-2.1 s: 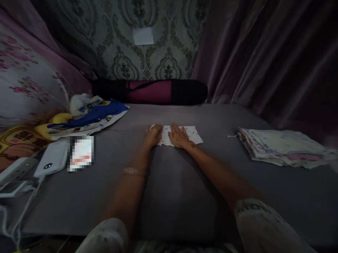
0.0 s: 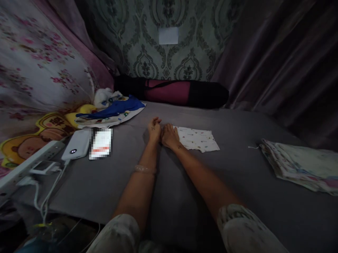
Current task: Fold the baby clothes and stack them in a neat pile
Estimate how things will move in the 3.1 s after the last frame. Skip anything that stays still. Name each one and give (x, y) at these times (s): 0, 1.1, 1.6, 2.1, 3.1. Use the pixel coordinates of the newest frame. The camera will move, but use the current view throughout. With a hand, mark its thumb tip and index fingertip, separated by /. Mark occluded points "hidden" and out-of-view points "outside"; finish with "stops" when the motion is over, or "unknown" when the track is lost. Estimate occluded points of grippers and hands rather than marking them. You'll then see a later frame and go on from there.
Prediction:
left hand: (158, 123)/(159, 118) (163, 124)/(165, 120) (165, 125)/(168, 121) (167, 127)/(170, 121) (186, 137)/(181, 130)
right hand: (163, 132)/(165, 126) (176, 131)/(178, 125) (179, 134)/(179, 129) (190, 136)/(193, 131) (197, 135)/(200, 131)

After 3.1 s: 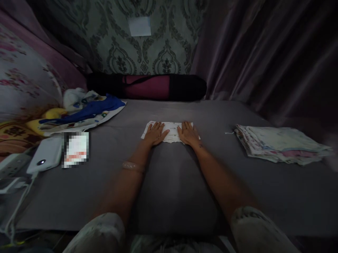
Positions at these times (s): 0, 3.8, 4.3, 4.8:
white baby garment with small print: (171, 132) (314, 136) (302, 137) (286, 137)
left hand: (168, 131)/(164, 124) (271, 124)/(263, 124) (263, 130)/(257, 130) (264, 127)/(257, 126)

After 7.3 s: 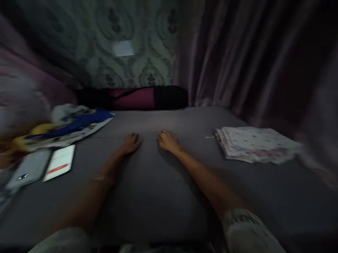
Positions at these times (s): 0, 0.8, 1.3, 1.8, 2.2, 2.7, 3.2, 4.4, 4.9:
blue Pepsi baby T-shirt: (84, 122) (84, 122) (86, 118) (91, 120) (97, 121) (121, 130) (120, 131) (162, 139) (164, 137)
left hand: (142, 140)/(139, 136) (97, 128)/(100, 128) (57, 134)/(58, 131) unknown
right hand: (161, 138)/(159, 139) (149, 142)/(149, 139) (149, 142)/(149, 139) (149, 142)/(149, 140) (150, 142)/(149, 139) (157, 133)/(156, 126) unknown

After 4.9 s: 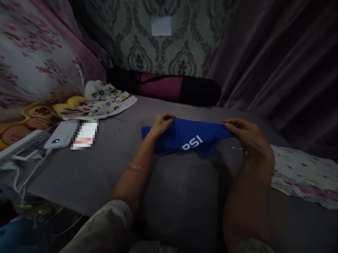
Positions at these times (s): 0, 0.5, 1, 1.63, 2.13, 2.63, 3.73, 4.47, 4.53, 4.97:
blue Pepsi baby T-shirt: (187, 136) (183, 145) (183, 146) (185, 144) (190, 143) (191, 143) (188, 139) (183, 119) (187, 107) (186, 97)
left hand: (173, 120)/(175, 118) (175, 131)/(173, 130) (184, 133)/(184, 132) (185, 126)/(184, 127) (172, 129)/(172, 127) (172, 138)/(175, 135) (174, 113)/(171, 114) (145, 57)/(145, 62) (141, 41)/(143, 47) (150, 28)/(148, 32)
right hand: (223, 124)/(224, 123) (208, 138)/(210, 141) (192, 142)/(192, 141) (195, 127)/(195, 130) (208, 125)/(208, 130) (209, 126)/(209, 130) (213, 121)/(211, 122) (247, 72)/(239, 77) (260, 55)/(248, 61) (266, 30)/(252, 39)

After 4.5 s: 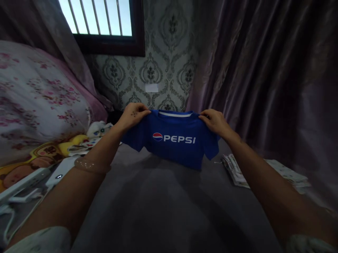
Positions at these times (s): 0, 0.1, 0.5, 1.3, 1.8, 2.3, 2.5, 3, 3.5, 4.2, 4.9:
blue Pepsi baby T-shirt: (173, 141) (175, 134) (173, 128) (170, 128) (172, 126) (173, 127) (173, 129) (174, 128) (170, 136) (171, 177) (168, 172)
left hand: (151, 111)/(149, 112) (149, 105)/(149, 106) (152, 98)/(151, 99) (150, 93)/(149, 94) unknown
right hand: (199, 115)/(198, 117) (201, 109)/(199, 110) (200, 101)/(197, 102) (200, 97)/(197, 98) (201, 96)/(198, 96) (201, 98)/(198, 99) (201, 99)/(198, 100) (202, 101)/(201, 99) (213, 90)/(210, 88) (187, 139)/(187, 140) (183, 140)/(183, 141)

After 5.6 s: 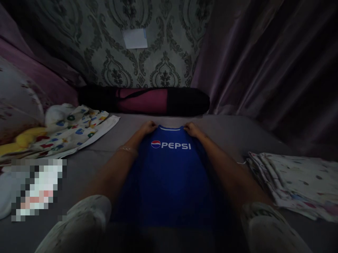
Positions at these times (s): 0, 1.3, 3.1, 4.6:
blue Pepsi baby T-shirt: (170, 171) (169, 170) (167, 170) (166, 176)
left hand: (158, 127)/(156, 129) (146, 131)/(138, 130) (117, 179)/(116, 173) (105, 212)/(123, 194)
right hand: (184, 128)/(184, 129) (200, 134)/(204, 133) (210, 181)/(209, 176) (230, 219)/(212, 194)

